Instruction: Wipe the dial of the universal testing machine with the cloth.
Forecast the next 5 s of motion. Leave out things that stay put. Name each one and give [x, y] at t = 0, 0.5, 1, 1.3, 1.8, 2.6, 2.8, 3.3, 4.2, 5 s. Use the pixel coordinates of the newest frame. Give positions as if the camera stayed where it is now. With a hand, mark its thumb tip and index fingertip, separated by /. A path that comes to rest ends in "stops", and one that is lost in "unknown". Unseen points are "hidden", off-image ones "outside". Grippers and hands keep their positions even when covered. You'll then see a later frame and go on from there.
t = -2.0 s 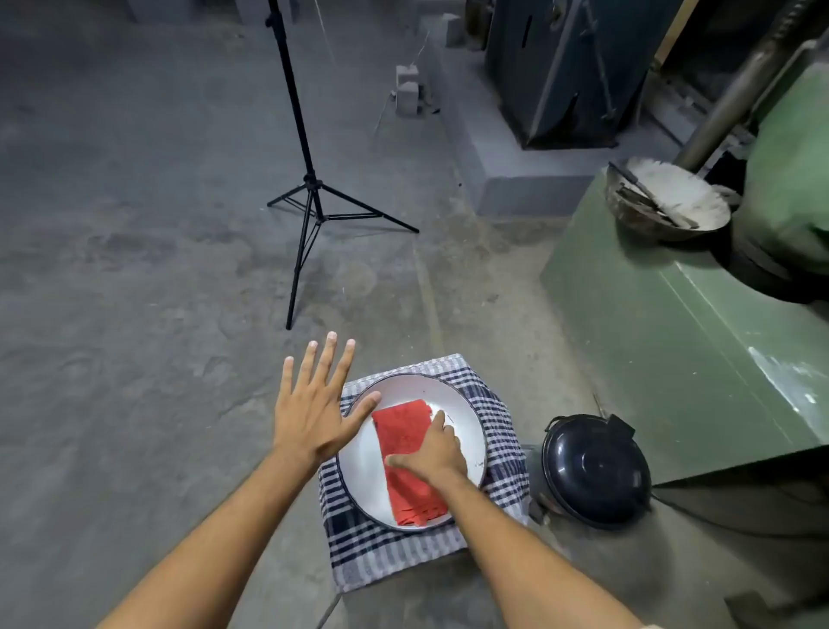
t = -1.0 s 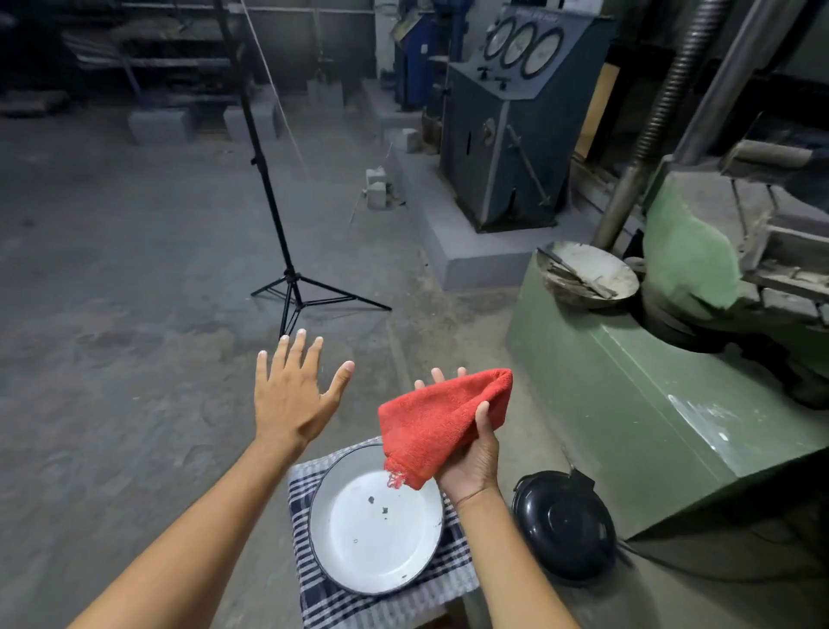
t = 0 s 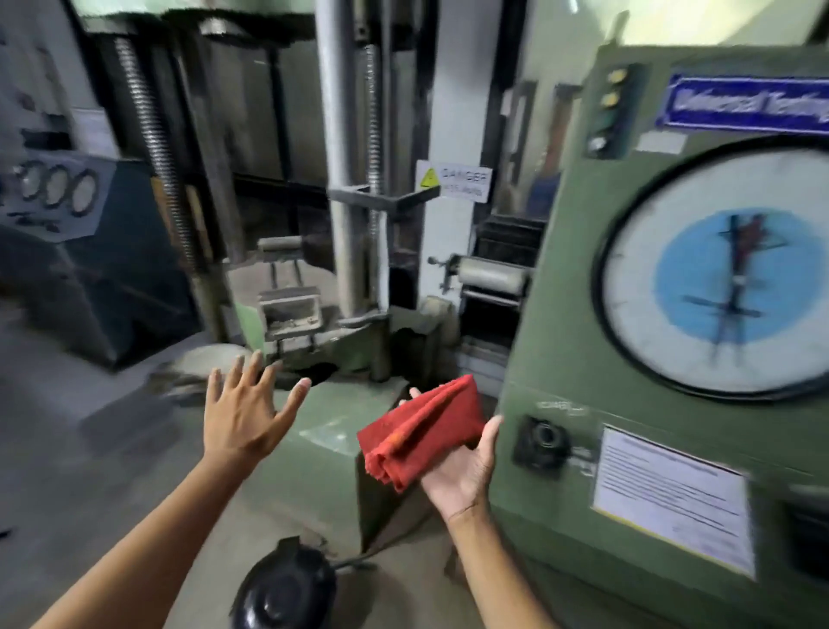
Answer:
red cloth: [421, 432] [750, 445] outside outside outside [825, 223] [808, 220] [785, 202] stops
left hand: [308, 384]/[277, 369] [639, 333]/[575, 311] [765, 268]/[708, 221] [746, 219]/[715, 169] [709, 234]/[696, 193] [684, 232]/[671, 190] stops
right hand: [480, 407]/[419, 398] [823, 403]/[773, 371] outside outside outside [779, 188]/outside [752, 212]/[798, 178] [754, 197]/[795, 160] [729, 206]/[769, 166] [727, 209]/[768, 162]

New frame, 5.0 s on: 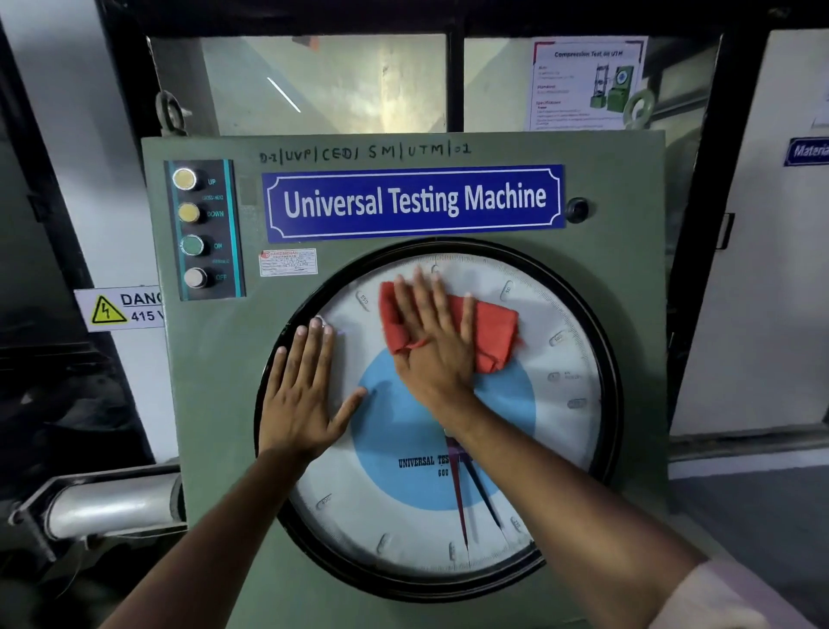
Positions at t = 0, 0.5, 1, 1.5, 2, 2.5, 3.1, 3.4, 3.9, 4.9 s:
red cloth: [449, 327] [556, 340] [540, 394] [528, 327] [524, 484] [557, 392] [457, 322] [500, 306] [519, 310] [524, 282]
left hand: [355, 386]/[317, 328] [356, 386]/[317, 328] [358, 386]/[320, 326] [360, 385]/[322, 324] [361, 386]/[323, 324] [360, 385]/[321, 325] [357, 385]/[319, 325] [359, 384]/[320, 325] [351, 369]/[314, 311] [331, 323]/[294, 279]
right hand: [396, 336]/[409, 275] [509, 309]/[552, 279] [494, 372]/[532, 339] [482, 323]/[508, 281] [483, 452]/[519, 422] [512, 378]/[546, 349] [406, 331]/[419, 271] [454, 294]/[484, 249] [464, 301]/[487, 257] [470, 237]/[504, 203]

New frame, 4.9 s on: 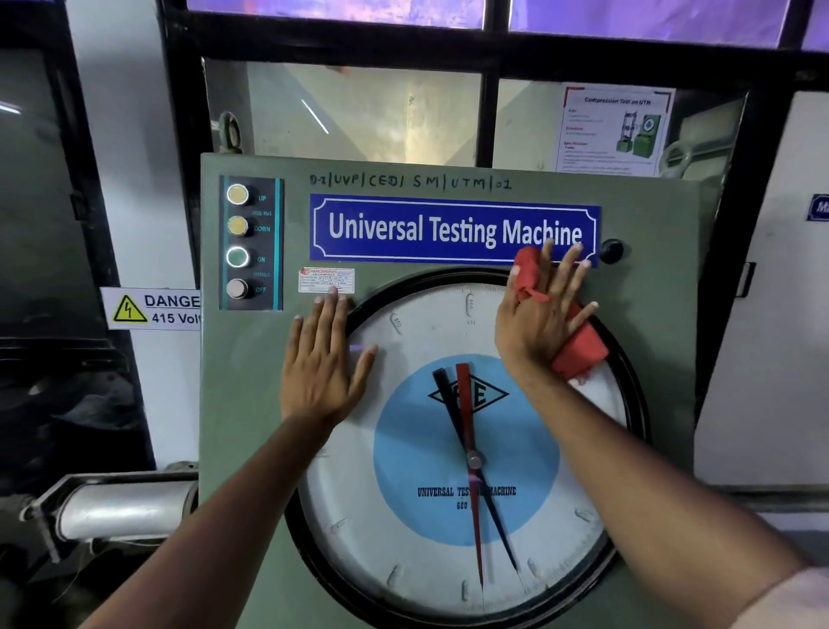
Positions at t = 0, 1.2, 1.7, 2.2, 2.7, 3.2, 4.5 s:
red cloth: [560, 318] [578, 323] [613, 356] [628, 383] [591, 418] [470, 362] [639, 432]
left hand: [365, 344]/[333, 297] [370, 350]/[333, 301] [373, 352]/[335, 301] [373, 350]/[335, 300] [368, 352]/[330, 302] [357, 370]/[322, 321] [366, 382]/[323, 328]
right hand: [508, 269]/[544, 239] [541, 295]/[570, 268] [577, 323]/[609, 290] [594, 342]/[638, 318] [555, 377]/[599, 356] [423, 356]/[435, 307] [613, 402]/[651, 380]

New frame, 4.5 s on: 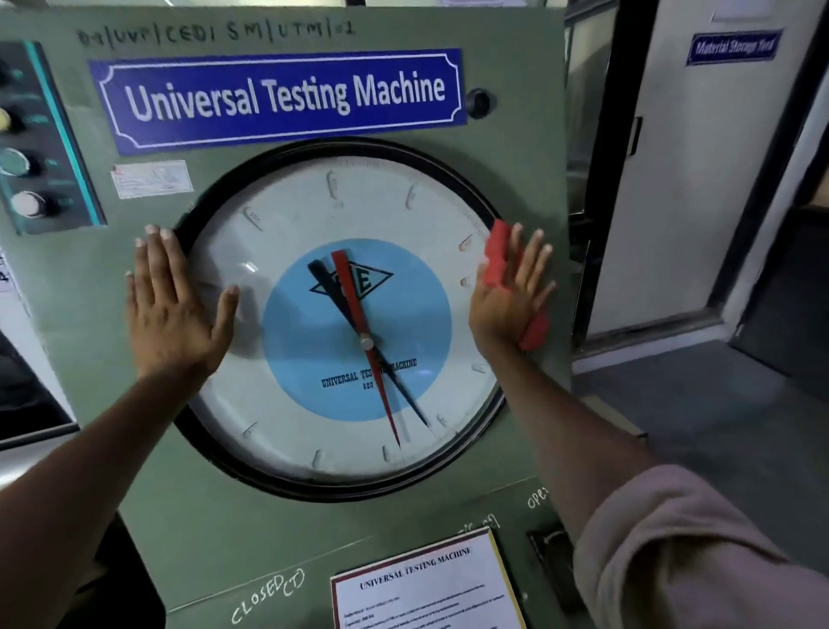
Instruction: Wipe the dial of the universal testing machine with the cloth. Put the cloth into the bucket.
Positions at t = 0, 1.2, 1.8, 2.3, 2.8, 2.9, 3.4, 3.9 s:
red cloth: [514, 285] [403, 197] [65, 369] hidden hidden hidden hidden hidden
left hand: [228, 286]/[157, 235] [203, 287]/[140, 231] outside unknown
right hand: [490, 263]/[523, 235] [347, 181]/[358, 120] outside unknown

